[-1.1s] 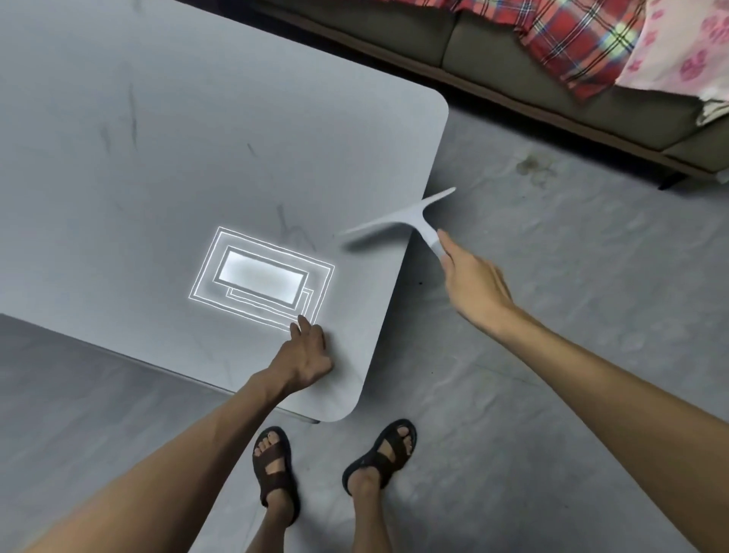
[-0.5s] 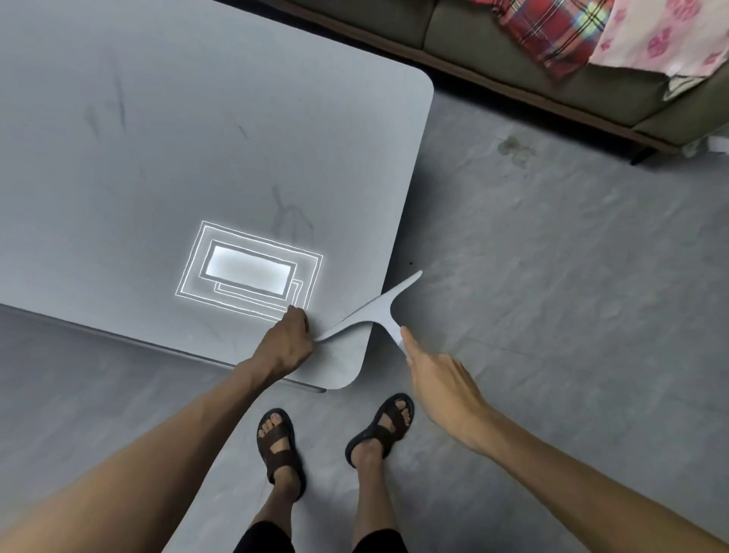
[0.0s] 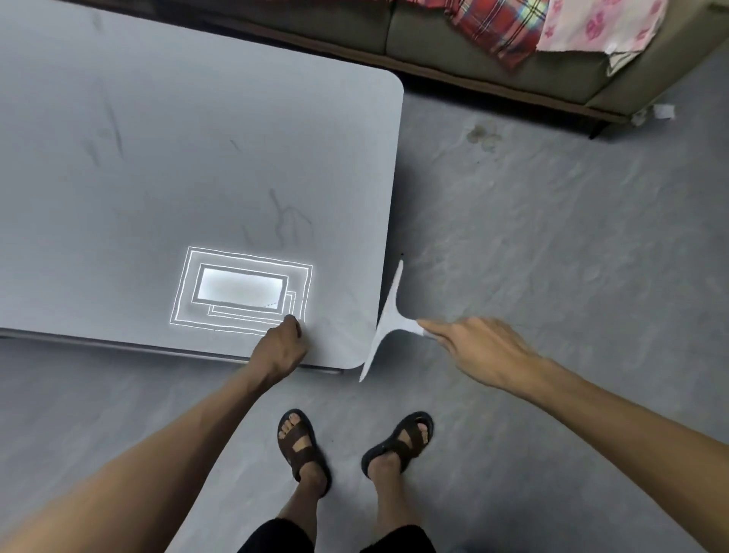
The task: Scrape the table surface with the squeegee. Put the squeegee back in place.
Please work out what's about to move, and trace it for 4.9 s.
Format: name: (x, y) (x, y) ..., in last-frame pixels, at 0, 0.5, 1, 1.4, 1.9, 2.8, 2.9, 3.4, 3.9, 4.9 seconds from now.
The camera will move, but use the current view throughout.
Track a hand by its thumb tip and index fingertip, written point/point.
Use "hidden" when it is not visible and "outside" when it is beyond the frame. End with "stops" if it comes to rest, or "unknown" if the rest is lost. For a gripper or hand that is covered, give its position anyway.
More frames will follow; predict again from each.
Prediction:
white squeegee: (394, 322) (193, 364) (328, 332) (419, 317) (273, 285) hidden hidden hidden outside outside
left hand: (295, 339)/(296, 336) (184, 354)/(173, 352) (236, 360)/(240, 346) (282, 356)/(282, 346) (198, 356)/(202, 347) unknown
right hand: (441, 333)/(416, 315) (223, 354)/(209, 349) (379, 332)/(359, 321) (454, 318)/(437, 308) (319, 298)/(334, 322) unknown

